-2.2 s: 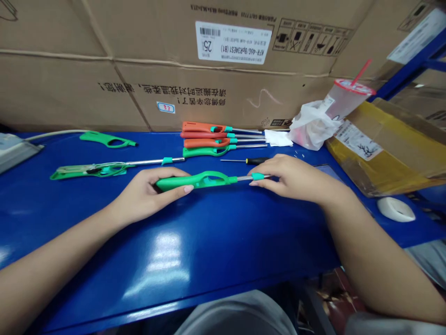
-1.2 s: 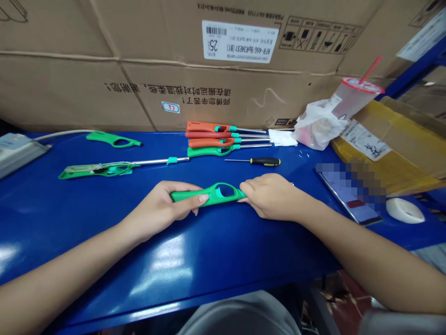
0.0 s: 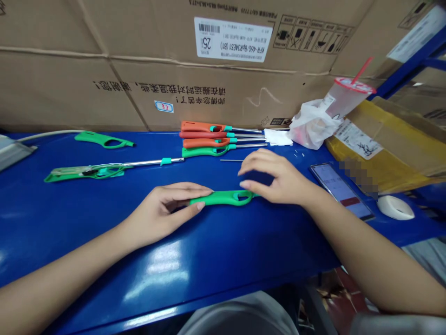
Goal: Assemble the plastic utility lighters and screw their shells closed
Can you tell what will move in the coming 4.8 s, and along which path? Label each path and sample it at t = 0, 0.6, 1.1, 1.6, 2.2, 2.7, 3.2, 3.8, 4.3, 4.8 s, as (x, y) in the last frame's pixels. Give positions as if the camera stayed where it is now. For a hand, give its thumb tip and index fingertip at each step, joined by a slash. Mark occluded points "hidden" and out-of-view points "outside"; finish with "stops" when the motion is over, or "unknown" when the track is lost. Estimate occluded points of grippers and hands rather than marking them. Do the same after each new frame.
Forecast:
assembled green utility lighter: (229, 197) (231, 203) (246, 212) stops
black and yellow screwdriver: (241, 160) (283, 125) (324, 126) (322, 128) (253, 157) (246, 167) (248, 168) (239, 176) (241, 183) (230, 201)
small silver screw: hidden hidden hidden (297, 162) (212, 204) (207, 205) (210, 207) (206, 208) (208, 215) (204, 224)
left hand: (208, 205)/(214, 196) (206, 215)/(213, 198) (208, 214)/(214, 200) (209, 215)/(215, 200) (216, 215)/(219, 193) (214, 211)/(218, 207) (212, 209)/(216, 210) (211, 211)/(213, 214) (219, 229)/(222, 201) (220, 228)/(226, 213)
right hand: (243, 182)/(243, 178) (286, 131)/(289, 124) (315, 116)/(322, 125) (314, 114)/(320, 124) (262, 112)/(260, 142) (259, 127)/(254, 153) (257, 134)/(255, 155) (244, 149)/(247, 162) (246, 147)/(249, 168) (229, 176)/(237, 187)

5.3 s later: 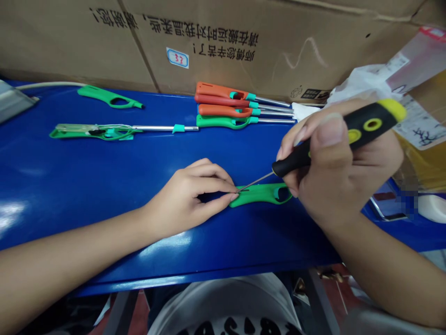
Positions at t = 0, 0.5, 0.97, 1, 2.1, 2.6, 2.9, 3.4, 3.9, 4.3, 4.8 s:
black and yellow screwdriver: (287, 165) (288, 166) (302, 146) (303, 145) (290, 153) (280, 169) (274, 173) (268, 177) (270, 167) (273, 164) (257, 172)
small silver screw: (238, 193) (239, 195) (234, 180) (234, 179) (238, 193) (237, 195) (237, 196) (236, 198) (236, 197) (238, 198) (240, 207)
left hand: (236, 196)/(242, 197) (235, 198)/(239, 198) (233, 180)/(229, 176) (233, 180)/(230, 175) (239, 207)/(243, 175) (238, 208)/(244, 186) (238, 207)/(244, 187) (237, 206)/(244, 189) stops
right hand: (308, 111)/(296, 146) (312, 116)/(291, 148) (361, 78)/(321, 123) (369, 74)/(322, 123) (301, 110)/(308, 118) (272, 147)/(291, 136) (258, 161)/(284, 144) (254, 164)/(276, 153) (247, 173)/(273, 127) unknown

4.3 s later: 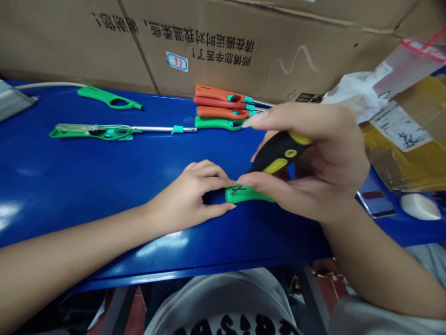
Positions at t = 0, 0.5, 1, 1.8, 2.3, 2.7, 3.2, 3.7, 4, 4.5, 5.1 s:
assembled green utility lighter: (256, 195) (260, 193) (259, 195) (261, 191) (255, 194) (256, 193) (255, 193) (249, 195) (247, 195) (253, 190) (266, 182)
black and yellow screwdriver: (263, 161) (249, 167) (274, 163) (255, 163) (277, 160) (260, 174) (259, 165) (267, 164) (261, 164) (251, 162) (259, 166)
right hand: (243, 183)/(251, 118) (253, 168)/(230, 109) (251, 169)/(240, 127) (255, 161)/(239, 92) unknown

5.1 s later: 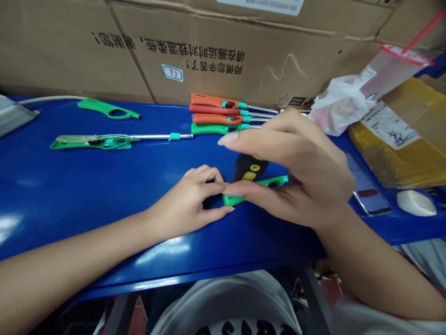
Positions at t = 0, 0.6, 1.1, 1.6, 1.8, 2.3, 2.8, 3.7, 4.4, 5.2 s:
assembled green utility lighter: (261, 184) (261, 185) (244, 197) (258, 185) (248, 194) (250, 187) (251, 188) (236, 186) (221, 93) (223, 101)
black and yellow screwdriver: hidden hidden (250, 170) hidden hidden (238, 183) (344, 90) (257, 154) stops
left hand: (231, 205)/(234, 198) (232, 205)/(235, 197) (232, 205)/(237, 194) (234, 202)/(227, 200) (234, 204)/(234, 196) (234, 205)/(227, 205) (223, 202)/(231, 187) (214, 193)/(218, 182) (199, 94)/(195, 91) (174, 119)/(173, 99)
right hand: (235, 179)/(221, 141) (236, 183)/(217, 138) (246, 177)/(216, 143) (234, 183)/(222, 166) (247, 173)/(209, 154) (256, 167)/(226, 168) (437, 30)/outside (259, 161)/(249, 147) (254, 161)/(248, 155) (255, 160)/(248, 156)

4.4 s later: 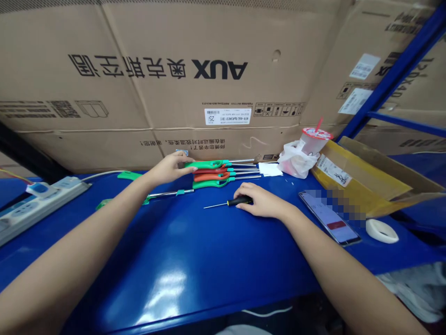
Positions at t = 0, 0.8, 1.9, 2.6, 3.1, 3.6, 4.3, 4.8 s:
black and yellow screwdriver: (232, 202) (232, 203) (247, 183) (239, 189) stops
green lighter shell half: (130, 175) (130, 175) (130, 175) (147, 182) (161, 243) (230, 241) (220, 232) (220, 232)
green lighter shell half: (105, 204) (105, 204) (195, 225) (202, 226) (224, 203) (220, 203) (215, 209) (216, 218)
lighter fuel tank and metal tube assembly: (155, 195) (155, 195) (218, 217) (219, 218) (238, 200) (227, 200) (227, 206) (234, 210)
teal plastic trigger: hidden hidden (206, 226) (216, 223) (233, 204) (231, 205) (227, 210) (229, 201)
left hand: (199, 168)/(197, 163) (183, 184)/(183, 170) (208, 235)/(208, 221) (148, 191)/(154, 182) (163, 250)/(172, 236) (224, 246)/(238, 233) (208, 214)/(212, 205) (212, 218)/(214, 213)
right hand: (239, 206)/(234, 202) (239, 206)/(235, 202) (253, 188)/(253, 186) (224, 226)/(220, 218) (249, 201)/(249, 203) (242, 206)/(225, 199) (231, 209)/(233, 209) (237, 197)/(238, 200)

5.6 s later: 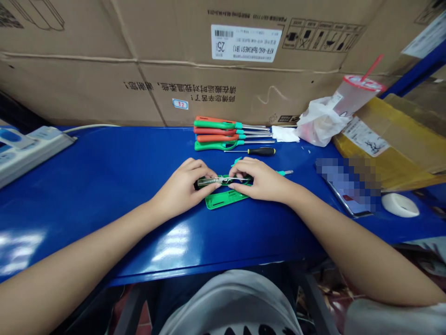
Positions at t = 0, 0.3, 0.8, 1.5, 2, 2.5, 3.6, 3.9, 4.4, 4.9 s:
green lighter shell half: (216, 183) (218, 178) (223, 177) (222, 173) (222, 173) (221, 172) (222, 167) (222, 167) (227, 168) (227, 169)
lighter fuel tank and metal tube assembly: (233, 180) (234, 180) (248, 186) (250, 182) (250, 178) (255, 175) (250, 171) (252, 184) stops
left hand: (220, 184)/(217, 181) (221, 190)/(221, 186) (220, 201)/(224, 186) (216, 197)/(224, 192) (215, 192)/(223, 196) (209, 178)/(212, 173) (221, 201)/(221, 188) (222, 196)/(224, 185) (215, 184)/(222, 174) (222, 210)/(229, 195)
right hand: (230, 186)/(233, 183) (233, 183)/(234, 185) (252, 187)/(254, 191) (251, 182)/(253, 186) (251, 176)/(253, 181) (260, 172)/(261, 176) (250, 171)/(249, 174) (251, 185)/(251, 183) (255, 174)/(252, 176) (251, 158)/(237, 161)

